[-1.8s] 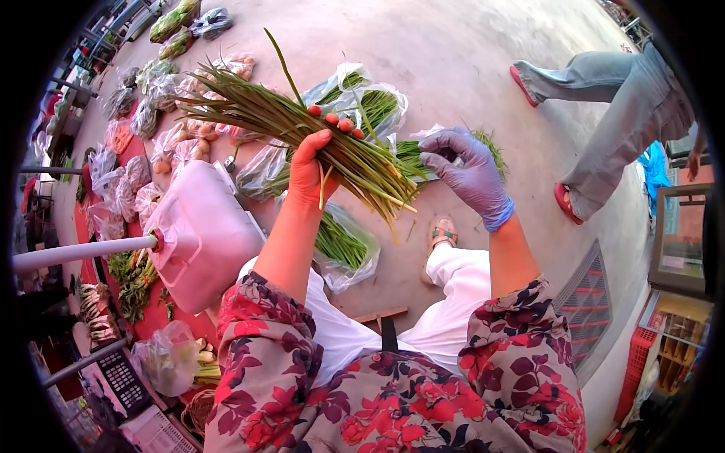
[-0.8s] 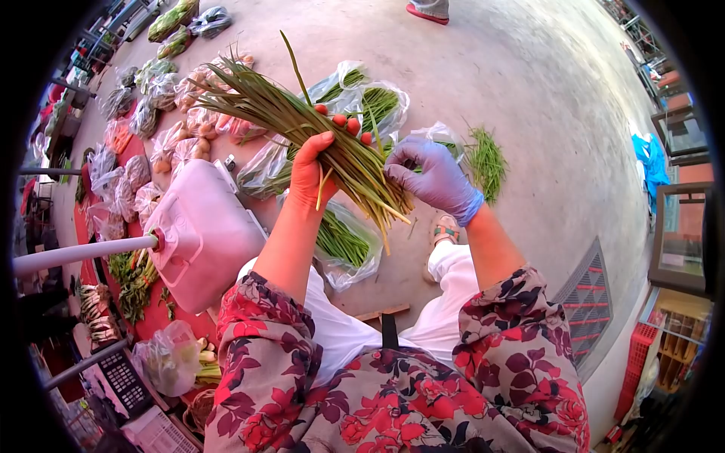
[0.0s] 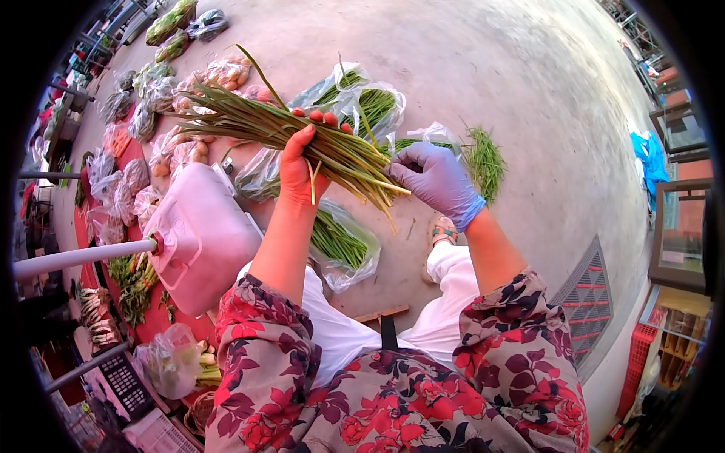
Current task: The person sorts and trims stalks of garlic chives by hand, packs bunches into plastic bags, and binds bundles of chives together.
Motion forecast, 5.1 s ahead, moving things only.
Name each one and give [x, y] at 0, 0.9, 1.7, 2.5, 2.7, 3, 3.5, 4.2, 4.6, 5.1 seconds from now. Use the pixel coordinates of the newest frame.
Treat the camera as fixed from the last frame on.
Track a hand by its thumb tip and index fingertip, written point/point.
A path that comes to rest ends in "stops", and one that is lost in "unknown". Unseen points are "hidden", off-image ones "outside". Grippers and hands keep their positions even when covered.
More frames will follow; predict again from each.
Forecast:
bunch of garlic chives: [301, 136] [302, 134] [292, 141] [290, 133] [297, 134] [303, 134] [299, 136] [323, 137] [285, 140] [277, 142]
single chive stalk: hidden hidden hidden hidden hidden hidden hidden hidden [368, 135] [471, 88]
left hand: [311, 130]/[298, 113] [312, 123]/[302, 116] [309, 129]/[307, 127] [316, 130]/[311, 119] [323, 137]/[321, 120] [327, 137]/[325, 121] [321, 138]/[315, 122] [339, 141]/[339, 109] [285, 126]/[281, 114] [275, 125]/[270, 123]
right hand: [392, 169]/[396, 166] [399, 153]/[403, 160] [378, 174]/[364, 161] [455, 119]/[475, 137] [392, 133]/[376, 156] [373, 144]/[363, 138] [394, 127]/[383, 133] [373, 145]/[363, 150] [402, 138]/[391, 149] [519, 107]/[503, 95]

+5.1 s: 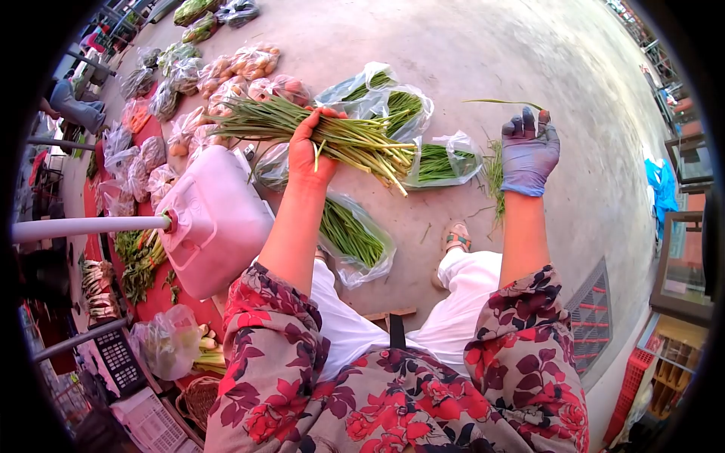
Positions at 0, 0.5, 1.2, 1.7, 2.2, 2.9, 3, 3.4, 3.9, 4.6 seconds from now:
bunch of garlic chives: [317, 130] [324, 128] [326, 131] [314, 129] [316, 136] [296, 140] [298, 139] [313, 137] [297, 139] [319, 132]
left hand: [318, 112]/[312, 110] [331, 113]/[326, 112] [334, 116]/[327, 115] [309, 110]/[310, 109] [321, 117]/[312, 115] [278, 125]/[286, 122] [280, 125]/[288, 121] [293, 123]/[304, 120] [283, 125]/[289, 123] [320, 112]/[316, 108]
right hand: [550, 125]/[536, 112] [421, 164]/[407, 153] [420, 164]/[420, 154] [432, 147]/[427, 147] [403, 157]/[404, 149] [508, 134]/[530, 133] [496, 134]/[517, 129] [375, 150]/[367, 143] [400, 132]/[391, 140] [552, 174]/[565, 167]

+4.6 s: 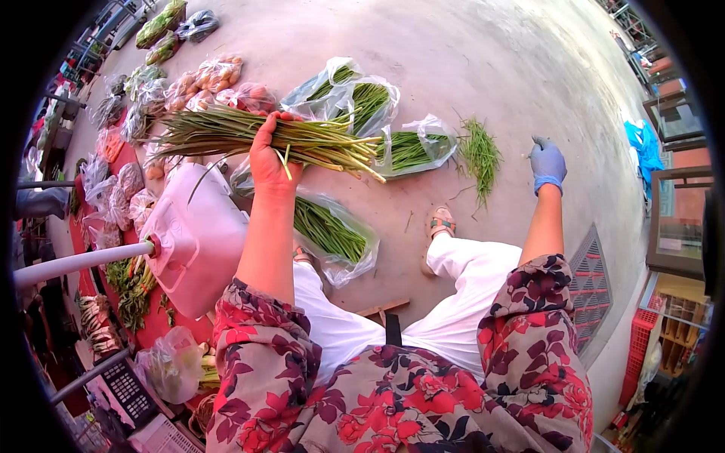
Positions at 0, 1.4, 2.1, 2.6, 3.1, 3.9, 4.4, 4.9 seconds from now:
bunch of garlic chives: [274, 137] [504, 113] [428, 161] [424, 149] [417, 151] hidden hidden hidden
clear plastic bag of leafy chives: [413, 149] [413, 149] [414, 135] [420, 137] [419, 132] [412, 147] [415, 146] [408, 147]
left hand: [272, 116]/[269, 113] [396, 131]/[372, 128] [378, 148]/[382, 143] [398, 157]/[392, 140] [392, 148]/[383, 131] [386, 146]/[382, 130] [385, 149]/[383, 135] [377, 145]/[375, 130]
right hand: [525, 145]/[538, 137] [499, 95]/[495, 100] [421, 149]/[424, 155] [416, 142]/[411, 143] [402, 139]/[392, 146] [435, 151]/[438, 152] [388, 167]/[387, 167] [446, 135]/[443, 129]

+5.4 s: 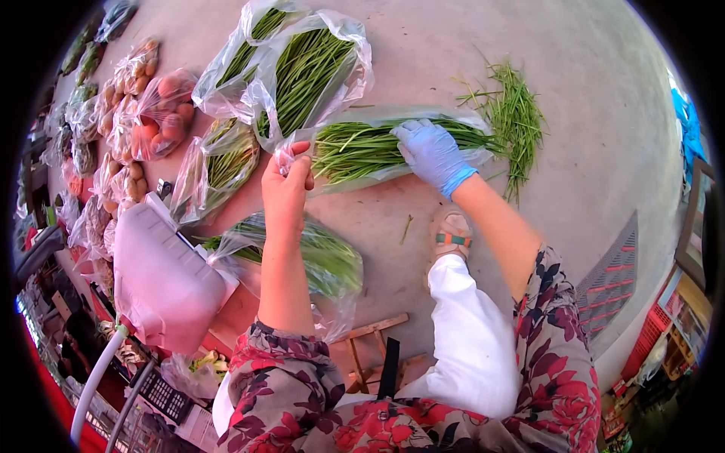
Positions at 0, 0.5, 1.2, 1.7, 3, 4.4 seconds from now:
large plastic bag of green stalks: [308, 82] [308, 82] [308, 82] [308, 82] [296, 83] [295, 73]
left hand: [307, 156]/[306, 144] [280, 159]/[258, 150] [350, 169]/[354, 151] [347, 178]/[347, 161] [269, 86]/[258, 66] [327, 70]/[312, 48]
right hand: [408, 140]/[405, 131] [386, 133]/[384, 132] [370, 136]/[372, 135] [342, 129]/[344, 132] [294, 61]/[296, 58] [329, 11]/[325, 14]

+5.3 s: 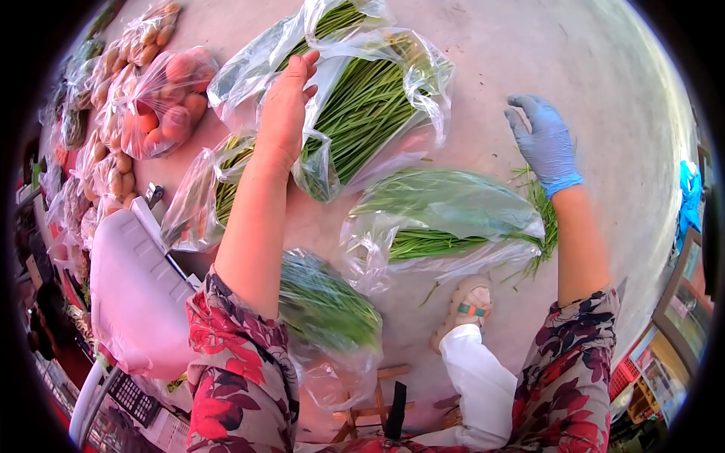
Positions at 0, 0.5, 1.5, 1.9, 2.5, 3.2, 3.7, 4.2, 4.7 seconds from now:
clear plastic bag of leafy chives: [439, 224] [439, 224] [439, 224] [439, 224] [439, 224] [439, 224] [439, 224] [456, 217] [482, 181]
large plastic bag of green stalks: [365, 111] [377, 112] [369, 107] [386, 102] [392, 96] [386, 103] [389, 100] [381, 102] [381, 102]
single chive stalk: hidden hidden hidden [420, 18] [589, 71] hidden hidden hidden hidden
left hand: [300, 58]/[317, 55] [318, 148]/[303, 115] [345, 125]/[343, 103] [389, 110]/[375, 77] [392, 105]/[374, 71] [393, 120]/[378, 84] [389, 130]/[382, 91] [399, 242]/[399, 243] [458, 212]/[462, 200]
right hand: [511, 114]/[514, 99] [490, 85]/[488, 71] [394, 73]/[389, 72] [424, 43]/[420, 46] [589, 107]/[588, 101] [452, 79]/[453, 81] [608, 169]/[607, 164] [570, 221]/[560, 222] [578, 200]/[588, 193]

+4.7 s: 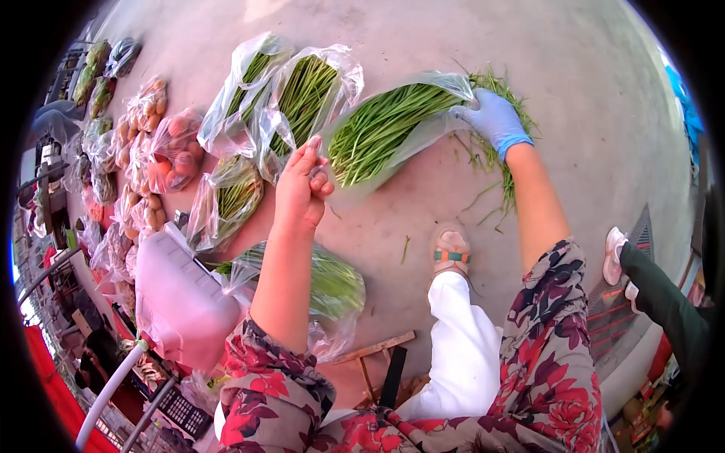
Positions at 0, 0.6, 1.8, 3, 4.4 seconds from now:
clear plastic bag of leafy chives: [391, 130] [413, 121] [396, 114] stops
clear plastic bag of chive stalks: [326, 292] [326, 292] [326, 292] [293, 287] [312, 272]
left hand: [308, 146]/[317, 139] [396, 133]/[399, 107] [256, 217]/[257, 191] [313, 370]/[316, 360] [318, 341]/[320, 330]
right hand: [461, 101]/[477, 93] [474, 107]/[485, 110] [373, 148]/[376, 131] [311, 338]/[315, 326] [330, 300]/[336, 277]

